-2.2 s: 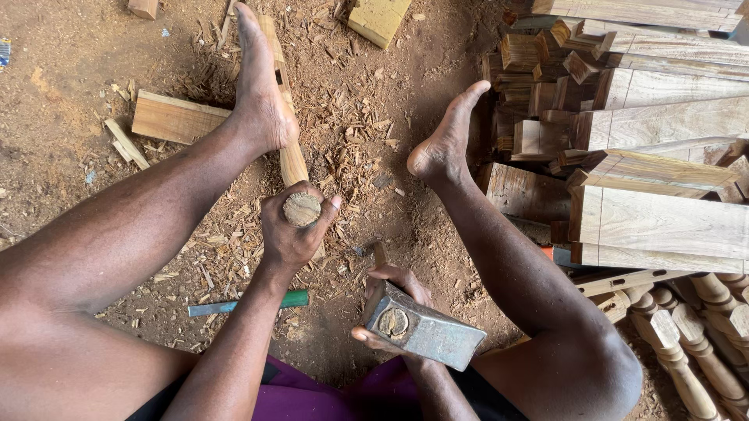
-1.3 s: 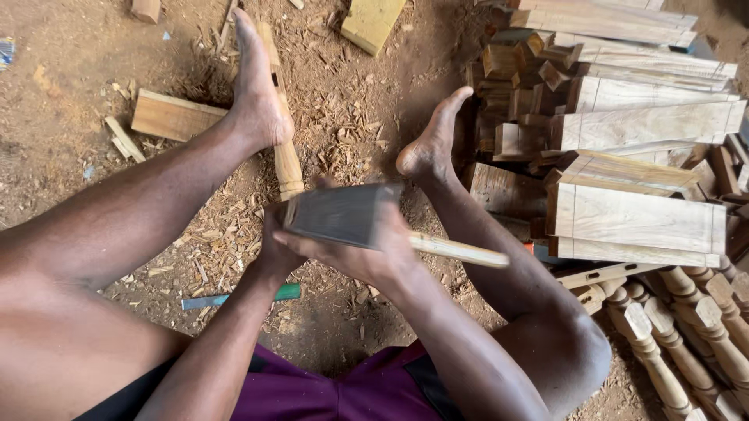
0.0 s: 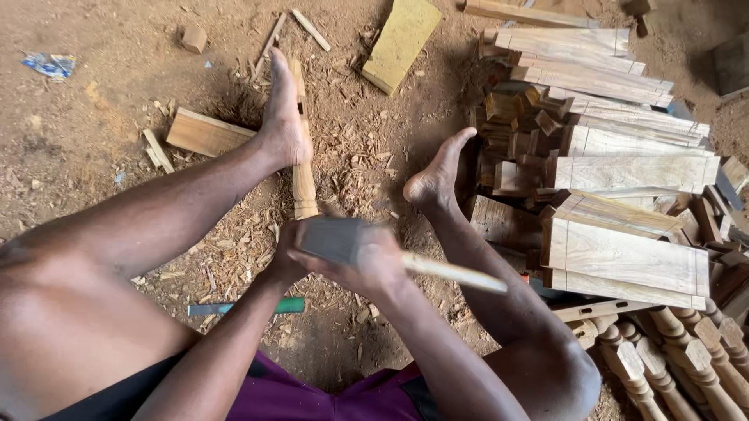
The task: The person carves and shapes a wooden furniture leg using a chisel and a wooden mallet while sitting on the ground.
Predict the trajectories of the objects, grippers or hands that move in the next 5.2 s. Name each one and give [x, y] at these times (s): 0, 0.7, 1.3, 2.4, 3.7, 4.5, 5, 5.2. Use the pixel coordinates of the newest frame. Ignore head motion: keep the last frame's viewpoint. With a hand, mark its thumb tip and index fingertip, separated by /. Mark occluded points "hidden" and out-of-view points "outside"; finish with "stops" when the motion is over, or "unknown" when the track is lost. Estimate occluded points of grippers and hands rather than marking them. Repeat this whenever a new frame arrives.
metal-headed mallet with wooden handle: [339, 242] [432, 318] [430, 328] [336, 257] [341, 271] [416, 347] stops
narrow chisel with bright green handle: hidden [286, 213] [290, 223] hidden hidden [309, 202] [301, 220] [299, 218]
left hand: [267, 61]/[274, 62] [318, 202]/[310, 206] [323, 215]/[309, 216] [314, 222]/[331, 219] [307, 212]/[326, 220] [331, 182]/[318, 189] [332, 220]/[318, 215] [331, 219]/[315, 213]
right hand: [282, 252]/[301, 210] [374, 307]/[390, 270] [371, 316]/[392, 277] [303, 269]/[318, 219] [300, 275]/[310, 257] [357, 326]/[384, 285] [351, 327]/[379, 285] [350, 327]/[380, 285]

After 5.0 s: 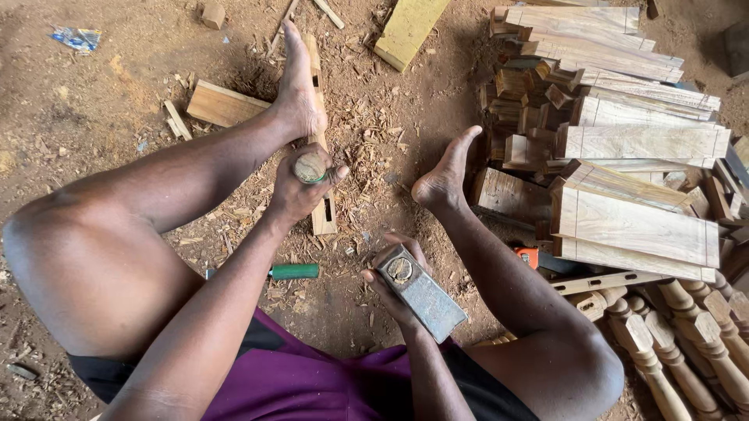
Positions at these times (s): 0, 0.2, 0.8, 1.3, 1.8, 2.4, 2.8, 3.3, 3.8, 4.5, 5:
metal-headed mallet with wooden handle: [419, 292] [419, 293] [343, 208] [349, 196] [364, 211] [397, 250] [445, 264] [435, 271] [417, 263] [371, 197] [403, 224]
narrow chisel with bright green handle: [312, 173] [310, 173] hidden hidden hidden [323, 188] [308, 172] [316, 172] [340, 191] hidden hidden
left hand: [342, 173]/[329, 171] [340, 174]/[325, 170] [332, 201]/[331, 191] [319, 213]/[341, 185] [333, 190]/[342, 183] [352, 187]/[340, 191] [332, 167]/[322, 172] [345, 165]/[330, 172] [366, 196]/[355, 191] [330, 175]/[348, 184] [354, 213]/[354, 211]
right hand: [359, 273]/[386, 239] [358, 274]/[387, 238] [303, 214]/[323, 165] [300, 208]/[315, 182] [299, 211]/[324, 171] [339, 240]/[369, 203] [391, 242]/[414, 220] [381, 249]/[408, 220] [360, 244]/[401, 199] [330, 204]/[339, 182] [415, 152]/[424, 140]

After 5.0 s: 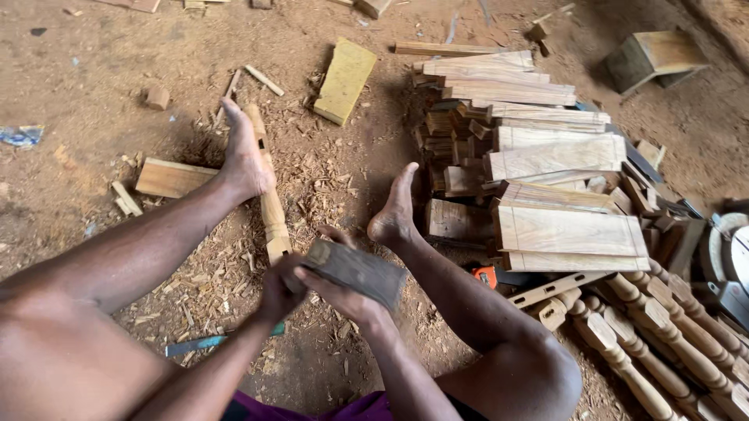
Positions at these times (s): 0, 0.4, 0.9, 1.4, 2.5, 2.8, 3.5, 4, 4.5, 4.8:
metal-headed mallet with wooden handle: [353, 274] [385, 329] [406, 324] [419, 323] [404, 319] [399, 314] [394, 318] [405, 320] stops
narrow chisel with bright green handle: hidden [272, 219] [240, 225] [233, 239] [321, 286] stops
flat chisel with dark green handle: [217, 341] [217, 341] [217, 341] [217, 341] [237, 345] [265, 315] [229, 243] [219, 248] [223, 251] [220, 241]
left hand: [309, 270]/[309, 267] [284, 197]/[279, 206] [272, 219]/[257, 226] [251, 228]/[243, 230] [266, 343]/[262, 341] [271, 329]/[276, 317] [238, 235]/[229, 233] [242, 234]/[239, 237] [256, 239]/[247, 241] [258, 234]/[248, 239]
right hand: [352, 205]/[361, 192] [395, 168]/[407, 178] [359, 198]/[407, 173] [371, 227]/[402, 177] [373, 186]/[404, 186] [409, 164]/[404, 178] [404, 161]/[406, 176] [386, 171]/[394, 183] [357, 181]/[397, 181] [359, 179]/[399, 173]

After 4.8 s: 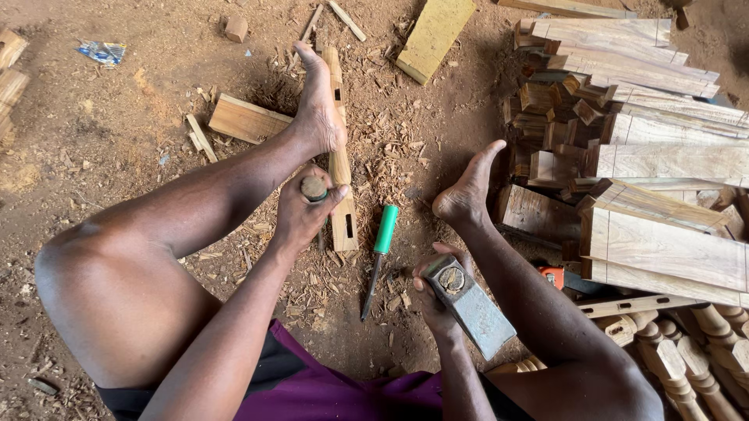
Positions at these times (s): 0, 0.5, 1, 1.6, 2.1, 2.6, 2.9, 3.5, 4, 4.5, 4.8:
metal-headed mallet with wooden handle: [468, 306] [468, 308] [466, 303] [477, 312] [488, 296] [472, 290] [471, 281] [474, 293] [466, 296] [465, 304] [481, 308]
flat chisel with dark green handle: [315, 194] [339, 280] [313, 299] stops
large wide chisel with wood-capped green handle: hidden hidden hidden hidden hidden hidden hidden [327, 150] [341, 175] [359, 170] [374, 182]
left hand: [345, 191]/[334, 194] [377, 267]/[360, 257] [345, 289]/[333, 289] [349, 233]/[347, 229] [274, 78]/[272, 81] [348, 40]/[332, 56] [341, 36]/[341, 50] [348, 167]/[345, 153] [353, 163]/[349, 162] [388, 169]/[370, 175] [398, 182]/[377, 192]
right hand: [456, 149]/[497, 149] [501, 150]/[487, 163] [489, 146]/[486, 157] [503, 155]/[479, 160] [462, 160]/[490, 157] [517, 138]/[499, 151] [525, 138]/[498, 151] [547, 147]/[509, 160] [542, 147]/[511, 156] [536, 149]/[509, 158] [470, 208]/[528, 147]

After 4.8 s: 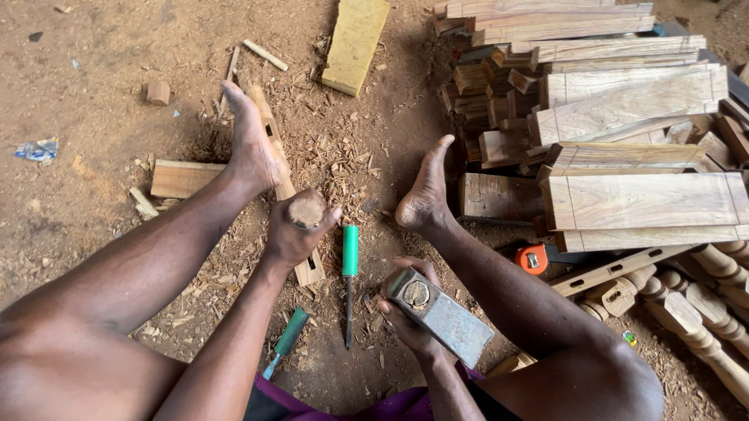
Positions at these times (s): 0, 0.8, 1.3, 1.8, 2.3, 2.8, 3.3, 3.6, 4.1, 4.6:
metal-headed mallet with wooden handle: [440, 316] [438, 316] [337, 245] [336, 266] [406, 327] [405, 315] [323, 206] [318, 225] [389, 272] [457, 297]
large wide chisel with wood-capped green handle: [307, 214] [308, 220] [304, 222] [300, 224] [296, 227] [304, 228] [311, 239] [315, 246] [321, 257] [265, 218]
left hand: [330, 209]/[315, 223] [335, 213]/[323, 223] [328, 238]/[326, 235] [326, 246]/[329, 243] [325, 222]/[307, 237] [331, 222]/[318, 234] [323, 238]/[319, 228] [321, 242]/[321, 230] [340, 261]/[338, 256] [283, 217]/[270, 202]
right hand: [406, 217]/[448, 142] [376, 300]/[396, 261] [302, 261]/[292, 241] [287, 268]/[296, 241] [348, 314]/[372, 273] [344, 302]/[369, 258] [268, 245]/[285, 218] [266, 258]/[280, 237] [324, 279]/[341, 238] [405, 282]/[410, 270]

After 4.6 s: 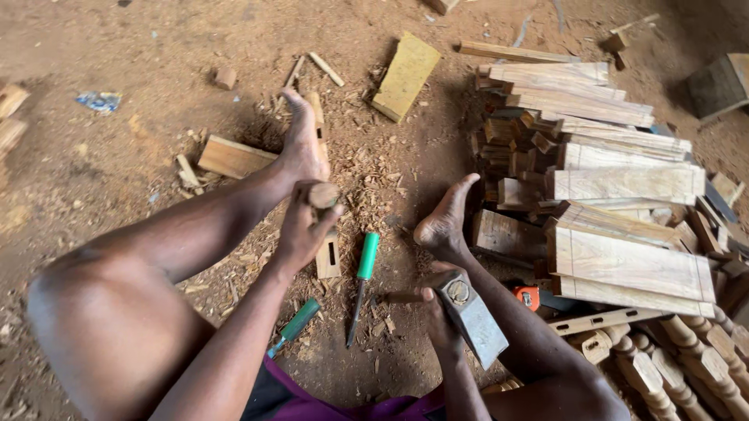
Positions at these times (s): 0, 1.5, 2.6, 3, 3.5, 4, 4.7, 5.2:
metal-headed mallet with wooden handle: [472, 317] [378, 251] [346, 209] [365, 221] [399, 220] [392, 247] [446, 295] [441, 289]
large wide chisel with wood-capped green handle: [322, 203] [312, 225] hidden hidden hidden hidden [310, 216] [315, 222]
left hand: [340, 206]/[329, 190] [340, 226]/[335, 214] [347, 215]/[352, 209] [348, 220]/[356, 202] [355, 223]/[361, 212] [362, 245]/[362, 235] [338, 211]/[331, 212] [341, 217]/[334, 216]
right hand: [426, 293]/[430, 284] [392, 216]/[364, 193] [308, 222]/[324, 192] [310, 228]/[326, 194] [314, 229]/[337, 185] [332, 253]/[343, 224] [398, 275]/[412, 252] [393, 269]/[408, 241]

